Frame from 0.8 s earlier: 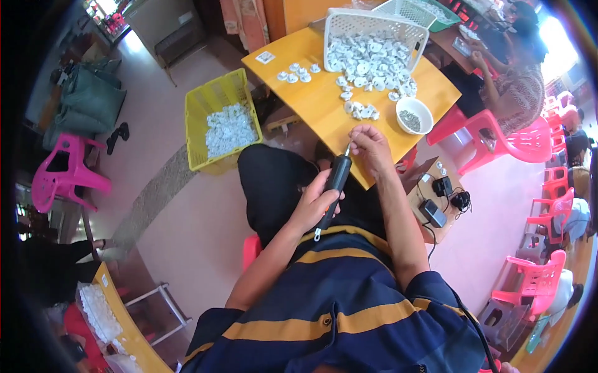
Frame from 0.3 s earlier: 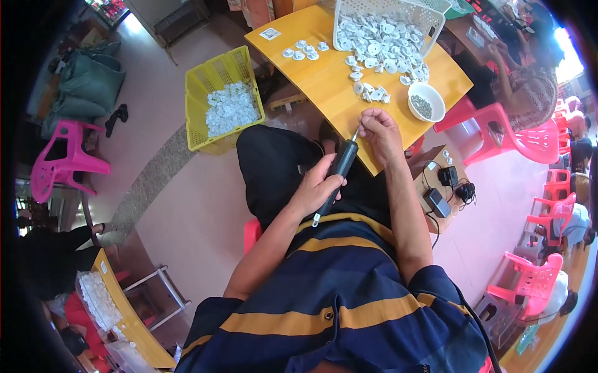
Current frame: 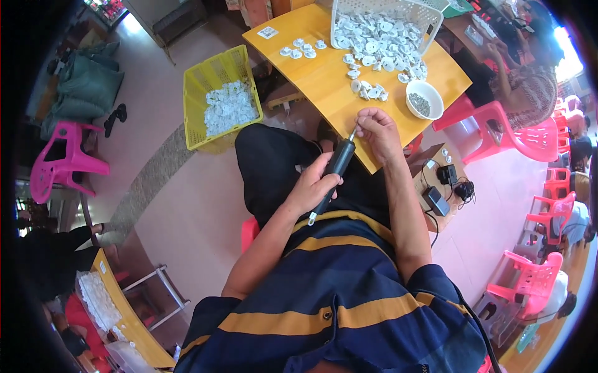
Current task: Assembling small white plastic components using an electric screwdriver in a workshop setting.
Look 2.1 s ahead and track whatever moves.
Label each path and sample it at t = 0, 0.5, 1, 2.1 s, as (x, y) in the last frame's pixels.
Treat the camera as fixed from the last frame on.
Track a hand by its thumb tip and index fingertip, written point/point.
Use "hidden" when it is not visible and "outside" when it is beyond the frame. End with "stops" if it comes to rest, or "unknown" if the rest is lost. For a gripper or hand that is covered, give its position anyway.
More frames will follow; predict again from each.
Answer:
black electric screwdriver: (334, 173) (337, 179) (335, 176) (318, 162)
small metal screw: (356, 127) (364, 134) (360, 131) (326, 103)
left hand: (337, 177)/(342, 159) (340, 182)/(347, 164) (339, 180)/(346, 161) (320, 159)/(323, 144)
right hand: (361, 119)/(361, 114) (369, 125)/(367, 121) (363, 122)/(362, 116) (366, 96)/(372, 94)

